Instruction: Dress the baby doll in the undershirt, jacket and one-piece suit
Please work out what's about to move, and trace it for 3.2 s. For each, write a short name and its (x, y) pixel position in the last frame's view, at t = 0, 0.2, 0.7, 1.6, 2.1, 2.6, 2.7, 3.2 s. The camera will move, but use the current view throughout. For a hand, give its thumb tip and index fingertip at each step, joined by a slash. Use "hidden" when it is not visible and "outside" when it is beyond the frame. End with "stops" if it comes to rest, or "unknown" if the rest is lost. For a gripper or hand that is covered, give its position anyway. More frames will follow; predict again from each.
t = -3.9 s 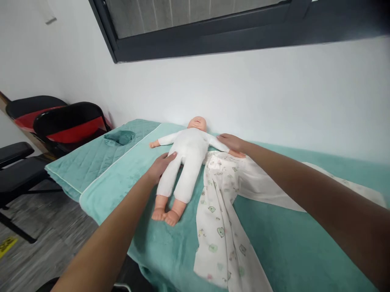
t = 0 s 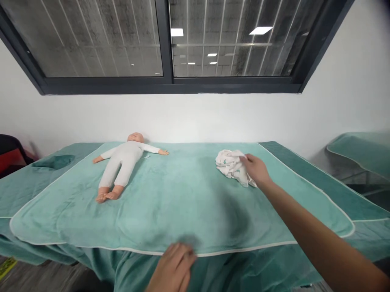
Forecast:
white baby undershirt with printed sleeves: (229, 164) (228, 159) (201, 196) (207, 188) (198, 192) (205, 164) (203, 166) (194, 173)
white baby garment with green print: (240, 170) (245, 173) (239, 174) (261, 168) stops
left hand: (193, 255)/(203, 247) (205, 200)/(205, 193) (198, 184)/(197, 181) (193, 178)/(187, 169) (197, 160)/(198, 162) (180, 146)/(182, 143) (177, 148)/(179, 144) (144, 153)/(154, 149)
right hand: (239, 158)/(237, 163) (237, 144)/(230, 146) (218, 194)/(215, 183) (247, 177)/(247, 166) (210, 161)/(209, 160) (213, 144)/(207, 142) (209, 147)/(202, 145) (205, 147)/(198, 146)

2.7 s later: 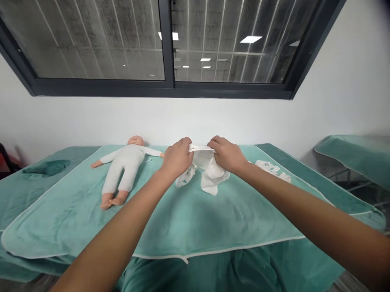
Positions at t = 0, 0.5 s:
white baby undershirt with printed sleeves: (206, 168) (196, 180)
left hand: (188, 151)/(189, 147) (157, 156)/(165, 152)

